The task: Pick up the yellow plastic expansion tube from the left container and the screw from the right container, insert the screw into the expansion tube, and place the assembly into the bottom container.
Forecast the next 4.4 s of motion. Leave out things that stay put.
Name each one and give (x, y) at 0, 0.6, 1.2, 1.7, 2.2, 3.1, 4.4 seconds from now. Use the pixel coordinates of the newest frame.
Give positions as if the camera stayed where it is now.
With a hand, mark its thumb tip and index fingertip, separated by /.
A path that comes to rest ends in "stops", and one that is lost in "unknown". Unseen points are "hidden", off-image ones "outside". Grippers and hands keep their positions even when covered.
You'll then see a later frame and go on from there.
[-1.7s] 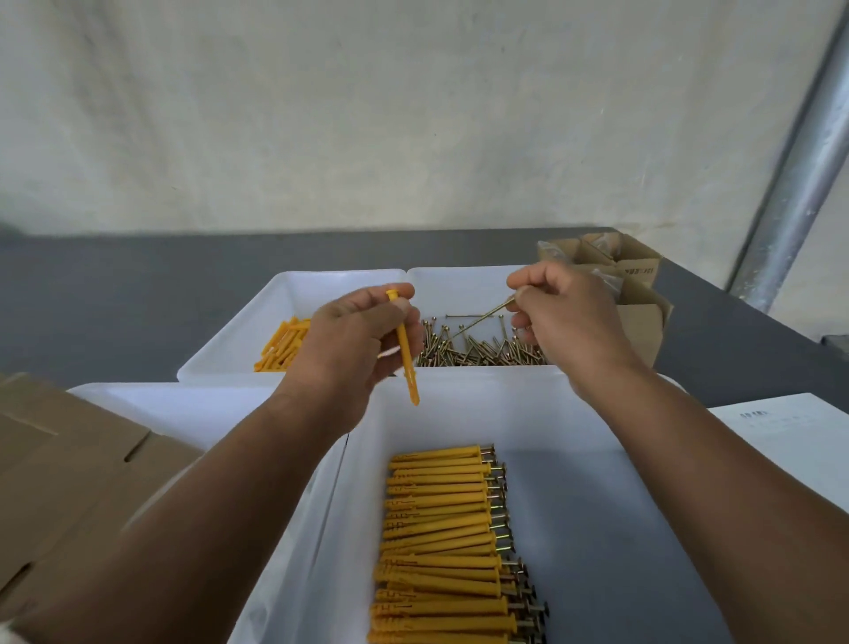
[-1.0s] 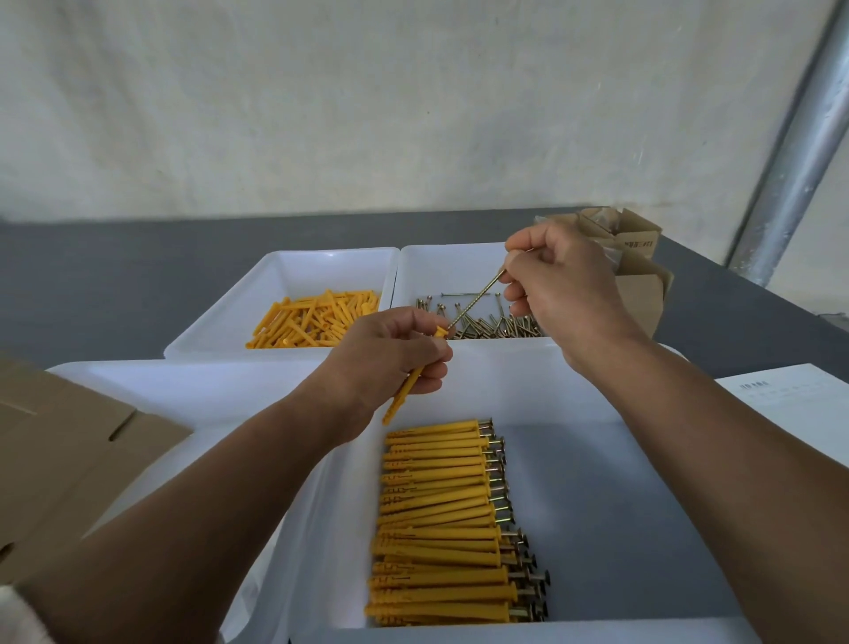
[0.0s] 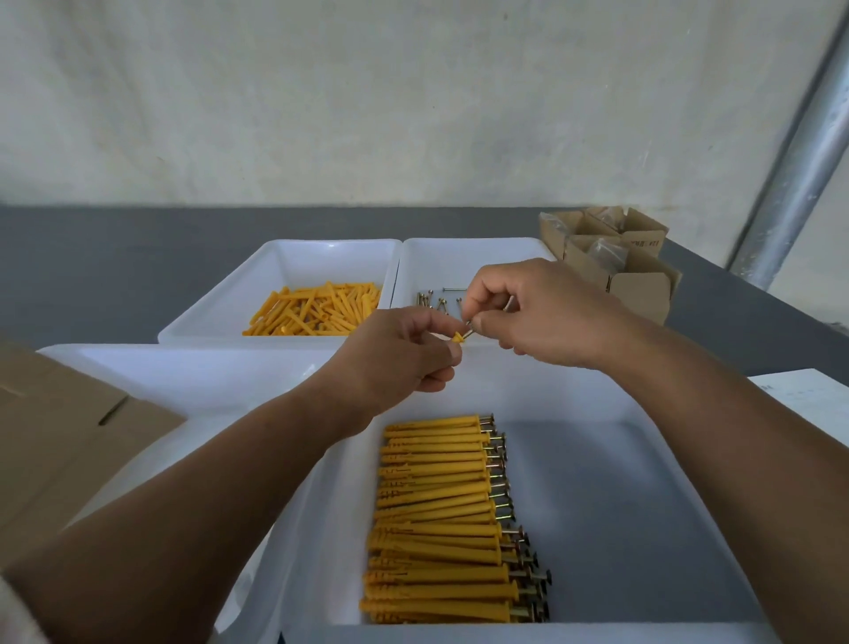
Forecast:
yellow plastic expansion tube: (452, 343) (430, 405) (432, 423) stops
long brass-coloured screw: (471, 331) hidden hidden (487, 422) stops
left hand: (455, 348)/(463, 333) (433, 320)/(438, 297) (287, 271)/(304, 260) (302, 316)/(291, 332) (296, 320)/(306, 332) (334, 296)/(319, 313) (353, 232)/(356, 277)
right hand: (470, 315)/(460, 322) (478, 391)/(466, 392) (479, 414)/(469, 421) (464, 377)/(457, 382) (485, 311)/(479, 324) (493, 326)/(489, 337) (508, 302)/(492, 298)

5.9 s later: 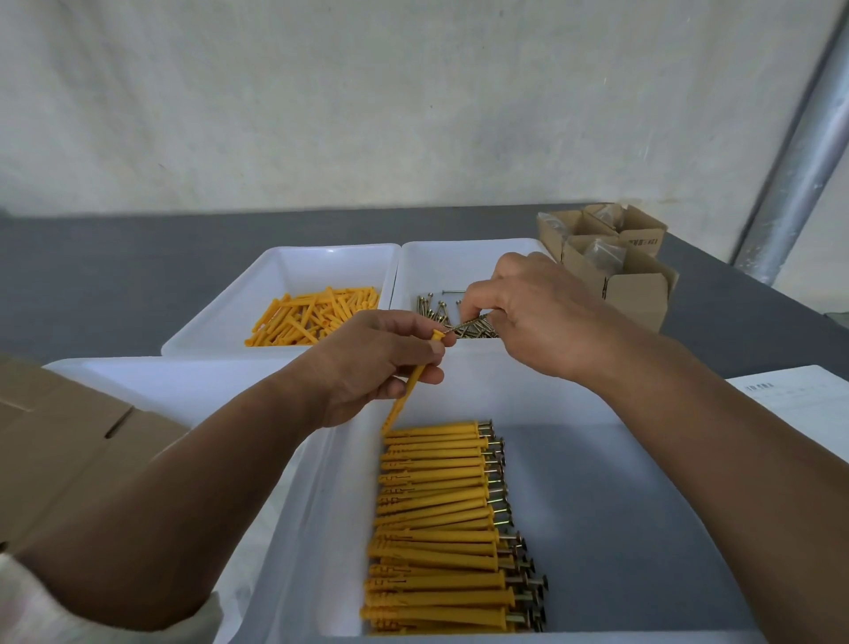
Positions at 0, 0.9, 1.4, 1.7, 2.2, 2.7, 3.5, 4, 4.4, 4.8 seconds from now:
yellow plastic expansion tube: (413, 382) (420, 389) (411, 398) (423, 399) (428, 425) stops
long brass-coloured screw: (467, 323) (462, 340) (460, 361) hidden hidden hidden (483, 422) stops
left hand: (438, 348)/(455, 343) (459, 363)/(453, 341) (446, 385)/(454, 347) (422, 324)/(425, 313) (367, 303)/(372, 298) (357, 309)/(363, 304) (350, 314)/(333, 354) (364, 315)/(347, 346) (367, 318)/(346, 348) (368, 317)/(358, 341)
right hand: (488, 303)/(453, 310) (462, 331)/(426, 331) (439, 366)/(432, 364) (460, 375)/(453, 378) (472, 402)/(465, 413) (477, 408)/(466, 417) (482, 315)/(490, 337) (486, 325)/(487, 331) (493, 324)/(495, 343) (497, 324)/(500, 336)

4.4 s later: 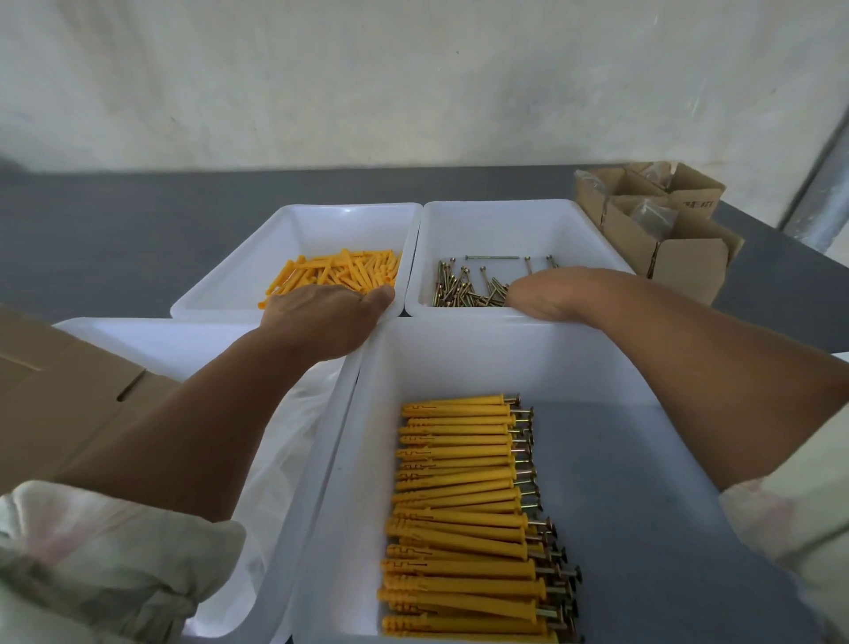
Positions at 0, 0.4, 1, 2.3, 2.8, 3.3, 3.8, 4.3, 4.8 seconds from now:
yellow plastic expansion tube: hidden hidden hidden hidden hidden (372, 250) (408, 324) (412, 332) (416, 334)
long brass-coloured screw: hidden hidden hidden hidden (508, 281) (477, 276) (489, 262) (498, 258) (492, 277)
left hand: (386, 282)/(363, 314) (387, 281)/(376, 307) (394, 285)/(371, 313) (394, 286)/(363, 309) (356, 287)/(359, 278) (347, 199)/(356, 195) (438, 282)/(458, 281) (449, 292)/(466, 291) (452, 299)/(474, 295)
right hand: (524, 293)/(526, 313) (528, 292)/(532, 306) (527, 297)/(528, 307) (507, 298)/(531, 298) (525, 274)/(525, 271) (528, 250)/(519, 243) (543, 231)/(536, 227) (556, 229)/(547, 222) (528, 253)/(520, 249)

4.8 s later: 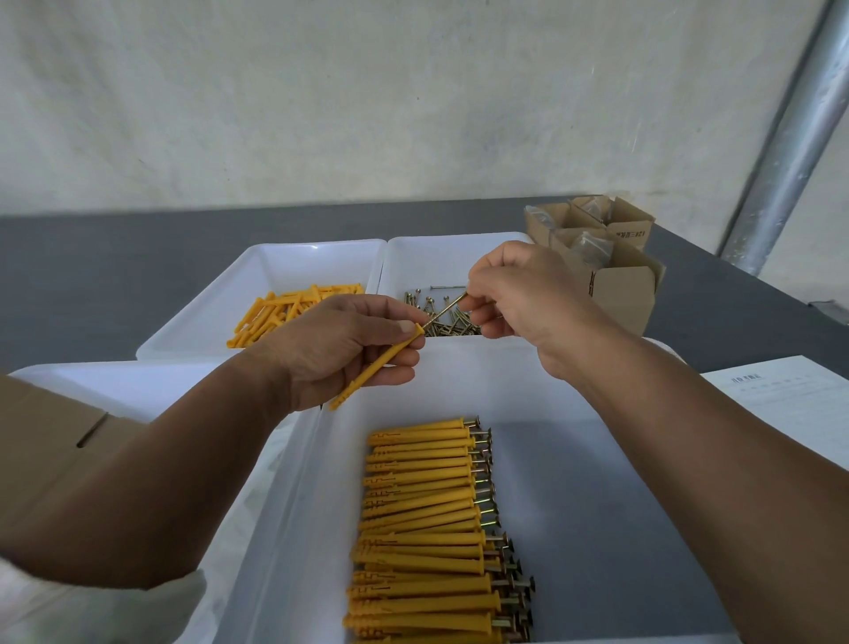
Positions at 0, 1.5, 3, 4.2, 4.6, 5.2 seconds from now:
yellow plastic expansion tube: (377, 365) (424, 418) (438, 417) (420, 419) stops
long brass-coloured screw: (446, 309) hidden (473, 413) stops
left hand: (410, 331)/(428, 327) (426, 393)/(441, 393) (405, 415)/(414, 422) (307, 327)/(323, 326) (327, 336)/(330, 322) (347, 330)/(356, 339)
right hand: (476, 287)/(469, 283) (460, 392)/(460, 391) (500, 415)/(506, 424) (496, 320)/(489, 326) (492, 324)/(486, 333) (472, 321)/(506, 341)

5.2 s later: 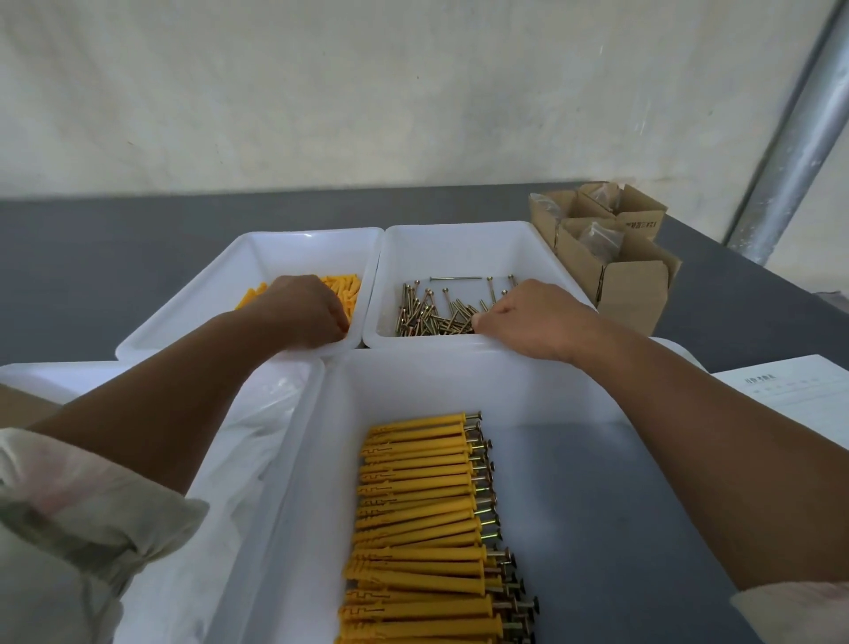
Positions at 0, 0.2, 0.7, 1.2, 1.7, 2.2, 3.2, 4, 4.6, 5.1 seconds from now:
yellow plastic expansion tube: hidden hidden (363, 304) (418, 343) (437, 394) (393, 392) (392, 381) (417, 432) (417, 476) (417, 476)
long brass-coloured screw: hidden hidden (442, 292) (387, 285) (445, 350) (459, 299) (440, 319) hidden hidden hidden
left hand: (340, 327)/(350, 336) (337, 315)/(341, 315) (327, 226)/(341, 247) (401, 295)/(420, 303) (440, 327)/(454, 349) (434, 339)/(472, 343) (423, 341)/(439, 322) (396, 334)/(404, 319) (309, 314)/(322, 296) (290, 331)/(313, 309)
right hand: (473, 318)/(509, 340) (477, 316)/(510, 336) (479, 257)/(446, 262) (421, 299)/(392, 315) (435, 278)/(424, 282) (488, 236)/(469, 237) (438, 286)/(437, 299) (476, 416)/(465, 422) (479, 477)/(466, 476) (441, 380)/(449, 397)

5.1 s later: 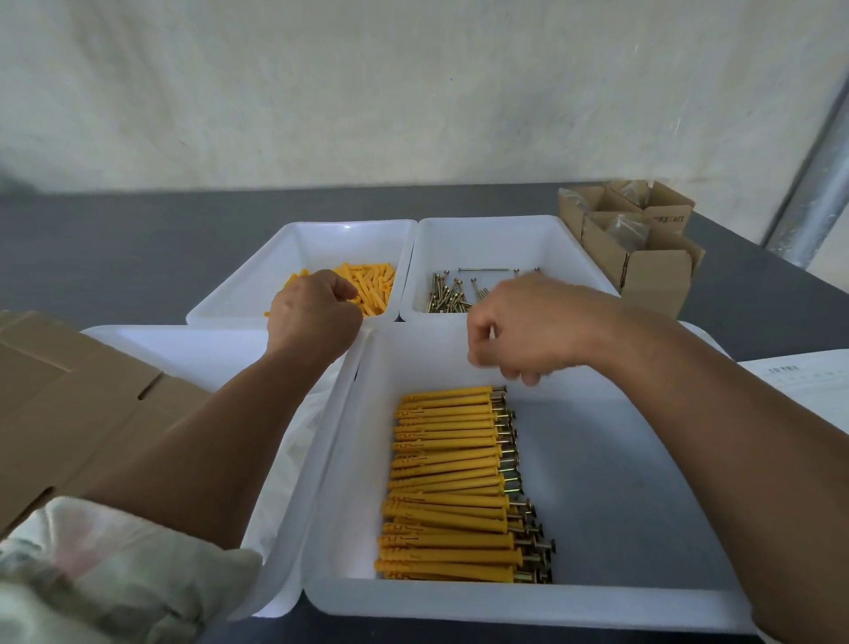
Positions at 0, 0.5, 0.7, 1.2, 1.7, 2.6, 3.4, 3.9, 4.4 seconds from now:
yellow plastic expansion tube: hidden hidden hidden hidden hidden hidden (284, 276) (346, 229) (401, 293)
long brass-coloured screw: hidden hidden hidden hidden hidden hidden hidden (474, 262) (459, 300)
left hand: (336, 304)/(356, 287) (344, 303)/(354, 305) (357, 303)/(351, 311) (367, 313)/(346, 320) (348, 304)/(342, 322) (354, 291)/(338, 297) (307, 288)/(329, 260) (348, 237)/(350, 220) (365, 269)/(365, 261)
right hand: (472, 348)/(479, 364) (507, 288)/(530, 318) (507, 289)/(523, 306) (502, 306)/(520, 321) (508, 309)/(509, 314) (507, 306)/(519, 318) (528, 286)/(527, 287) (489, 264)/(475, 263) (453, 291)/(449, 300)

